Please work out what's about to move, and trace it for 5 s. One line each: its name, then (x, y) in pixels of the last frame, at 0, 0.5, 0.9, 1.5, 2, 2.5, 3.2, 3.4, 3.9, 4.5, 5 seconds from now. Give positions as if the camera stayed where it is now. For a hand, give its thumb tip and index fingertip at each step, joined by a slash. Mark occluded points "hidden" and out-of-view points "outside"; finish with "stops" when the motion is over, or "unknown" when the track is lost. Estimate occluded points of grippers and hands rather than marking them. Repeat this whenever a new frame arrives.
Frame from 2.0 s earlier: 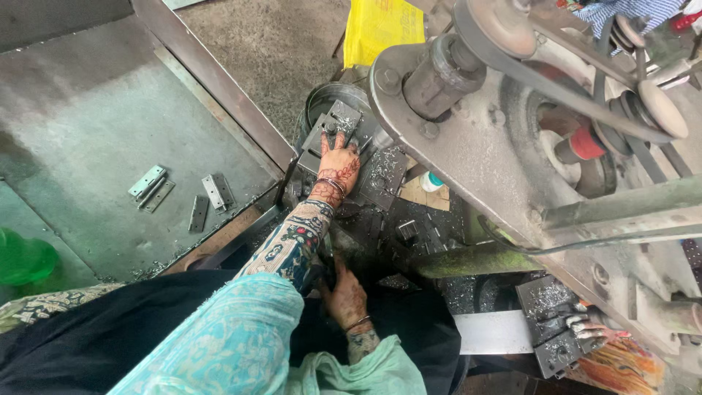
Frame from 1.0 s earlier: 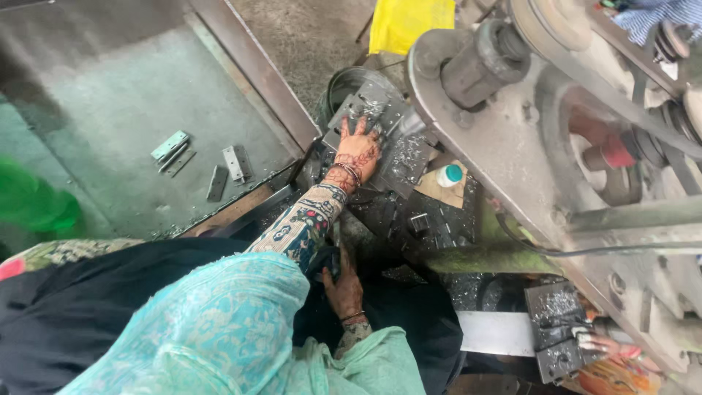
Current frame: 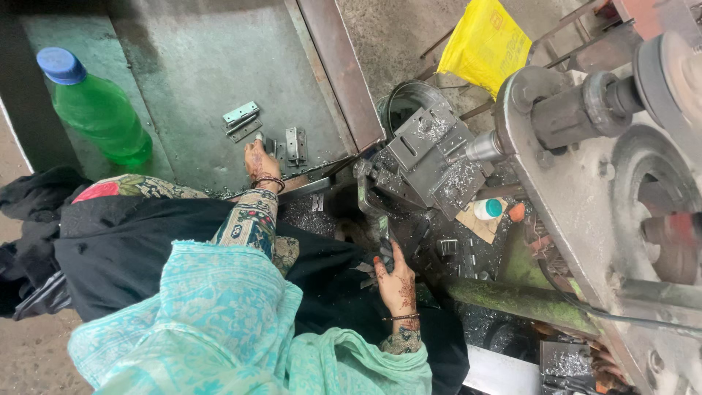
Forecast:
bent metal lever with black grip: (383, 233) (387, 229) (390, 231) (381, 232) (387, 232) (373, 241) (377, 241) (385, 235) (378, 239) (372, 246) (378, 236)
dark steel hinge: (267, 146) (381, 140) (441, 166) (441, 161) (442, 160) (445, 158) (450, 152) (449, 152) (454, 148) (454, 146) (431, 168)
left hand: (274, 162)/(265, 146) (371, 147)/(367, 126) (416, 176)/(426, 159) (416, 173)/(417, 169) (420, 175)/(420, 168) (424, 171)/(422, 168) (428, 161)/(434, 153) (427, 163)/(434, 154) (434, 161)/(438, 150) (434, 161)/(439, 152) (408, 184)/(413, 173)
right hand: (377, 259)/(393, 239) (375, 257)/(394, 237) (378, 257)/(396, 236) (365, 259)/(395, 235) (377, 253)/(396, 235) (360, 261)/(384, 241) (363, 264)/(388, 246) (374, 257)/(393, 240) (365, 263)/(385, 243) (357, 270)/(379, 252) (365, 258)/(385, 239)

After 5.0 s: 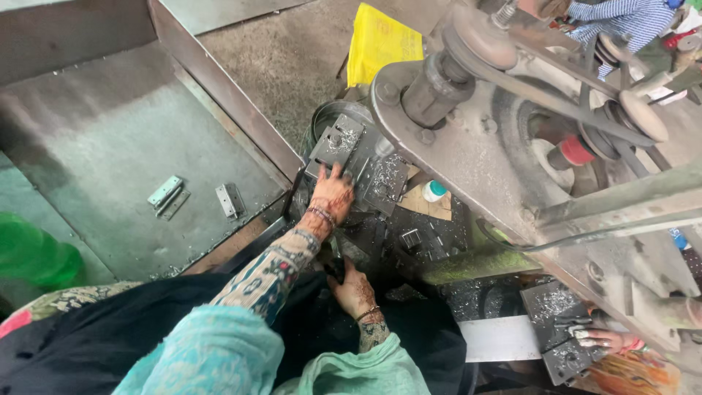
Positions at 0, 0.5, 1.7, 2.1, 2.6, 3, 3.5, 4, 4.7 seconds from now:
dark steel hinge: (355, 176) (345, 196) (357, 181) (355, 181) (355, 176) (355, 174) (358, 178) (351, 178) (362, 166)
left hand: (347, 196)/(350, 185) (337, 213)/(346, 198) (345, 202)/(345, 193) (345, 193)/(344, 183) (347, 187)/(345, 178) (343, 177)/(340, 172) (347, 180)/(344, 169) (339, 193)/(341, 187) (349, 180)/(350, 176)
right hand: (329, 277)/(344, 253) (338, 268)/(351, 249) (328, 277)/(335, 257) (328, 278)/(334, 256) (329, 277)/(335, 255) (329, 276)/(336, 255) (330, 275)/(337, 254) (328, 275)/(342, 247) (318, 292)/(339, 265)

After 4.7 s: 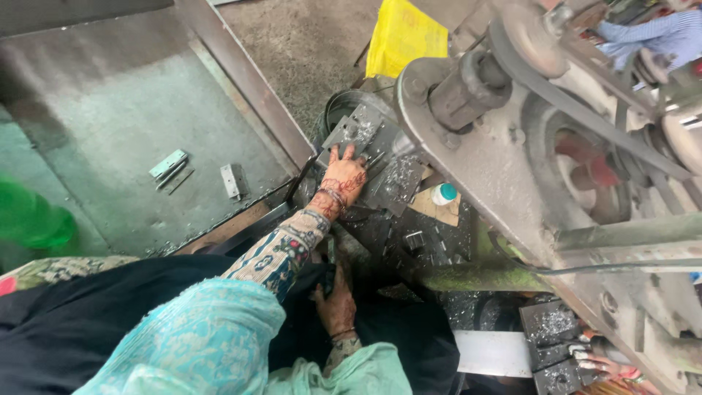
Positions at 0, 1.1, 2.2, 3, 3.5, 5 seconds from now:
bent metal lever with black grip: (330, 258) (330, 258) (332, 246) (337, 251) stops
dark steel hinge: (372, 162) (378, 149) hidden hidden hidden hidden
steel hinge: (229, 181) (229, 181) (213, 180) (360, 185) (365, 170) (373, 154)
left hand: (356, 175)/(358, 171) (366, 169)/(369, 160) (230, 194)/(218, 175) (352, 196)/(355, 184) (349, 185)/(355, 171) (363, 168)/(368, 159)
right hand: (314, 288)/(337, 262) (322, 285)/(340, 259) (327, 273)/(344, 248) (328, 270)/(344, 244) (328, 272)/(348, 245) (333, 270)/(349, 246)

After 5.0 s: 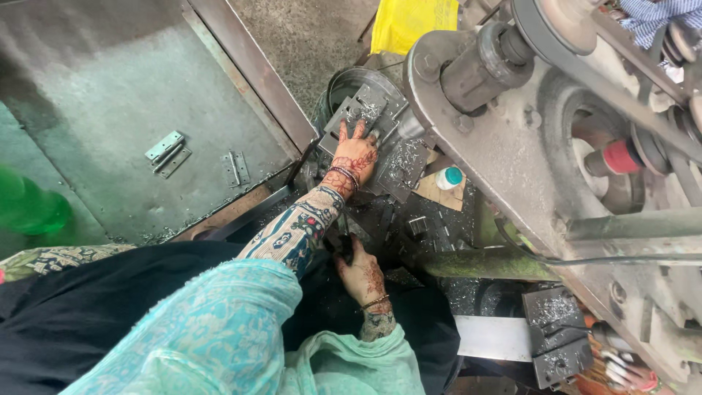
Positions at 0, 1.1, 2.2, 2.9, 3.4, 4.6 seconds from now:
steel hinge: (383, 138) (357, 176) (368, 157) (380, 144) (384, 138) hidden
left hand: (370, 153)/(376, 143) (344, 193)/(349, 180) (354, 175)/(358, 162) (362, 164)/(365, 156) (366, 156)/(371, 145) (238, 174)/(230, 154)
right hand: (337, 257)/(354, 233) (330, 263)/(349, 235) (349, 232)/(356, 213) (320, 270)/(342, 243) (321, 271)/(344, 246) (338, 254)/(352, 233)

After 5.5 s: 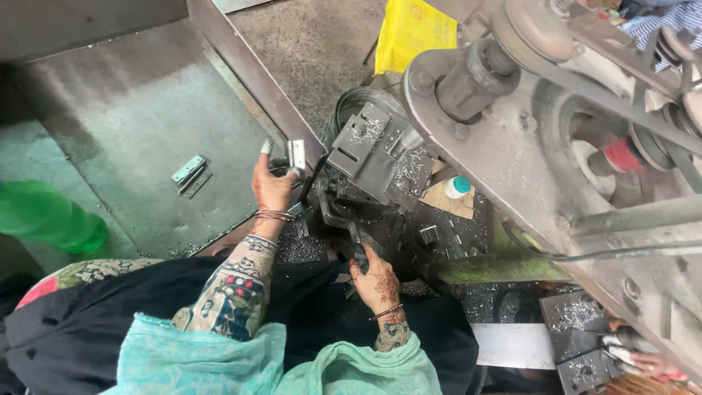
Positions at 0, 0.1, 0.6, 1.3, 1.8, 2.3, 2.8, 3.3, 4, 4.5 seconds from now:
bent metal lever with black grip: (355, 238) (356, 236) (357, 238) (349, 252) (350, 249) (346, 255) (351, 243) (354, 247) (351, 232) (352, 243)
steel hinge: (296, 156) (335, 148) (383, 171) (385, 155) (392, 146) (394, 145) (376, 169) (370, 188) (376, 168) (386, 155)
left hand: (294, 175)/(268, 142) (328, 173)/(309, 137) (368, 185)/(373, 176) (371, 169)/(377, 157) (378, 163)/(382, 155) (383, 160)/(391, 145) (363, 191)/(368, 173) (354, 204)/(365, 186) (359, 185)/(366, 157) (372, 171)/(373, 166)
right hand: (352, 261)/(364, 241) (352, 260)/(363, 239) (351, 260)/(365, 236) (340, 271)/(360, 250) (335, 281)/(355, 257) (338, 279)/(358, 253) (344, 267)/(362, 243) (360, 252)/(372, 236) (368, 202)/(371, 181) (347, 270)/(363, 244)

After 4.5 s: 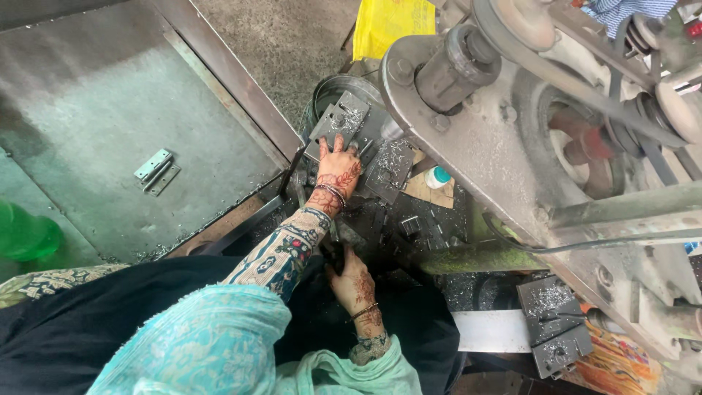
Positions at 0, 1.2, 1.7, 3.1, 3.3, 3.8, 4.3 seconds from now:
steel hinge: (365, 149) (372, 142) (376, 138) hidden hidden hidden hidden
shiny steel hinge: (152, 165) (152, 165) (152, 165) (160, 161) (198, 168) (229, 176) (345, 150)
dark steel hinge: (162, 179) (162, 179) (162, 179) (177, 171) (211, 176) (243, 187) (225, 199)
left hand: (352, 164)/(353, 158) (362, 157)/(368, 143) (364, 155)/(368, 143) (180, 172)/(168, 155) (211, 180)/(210, 161) (238, 188)/(243, 172) (342, 180)/(342, 155)

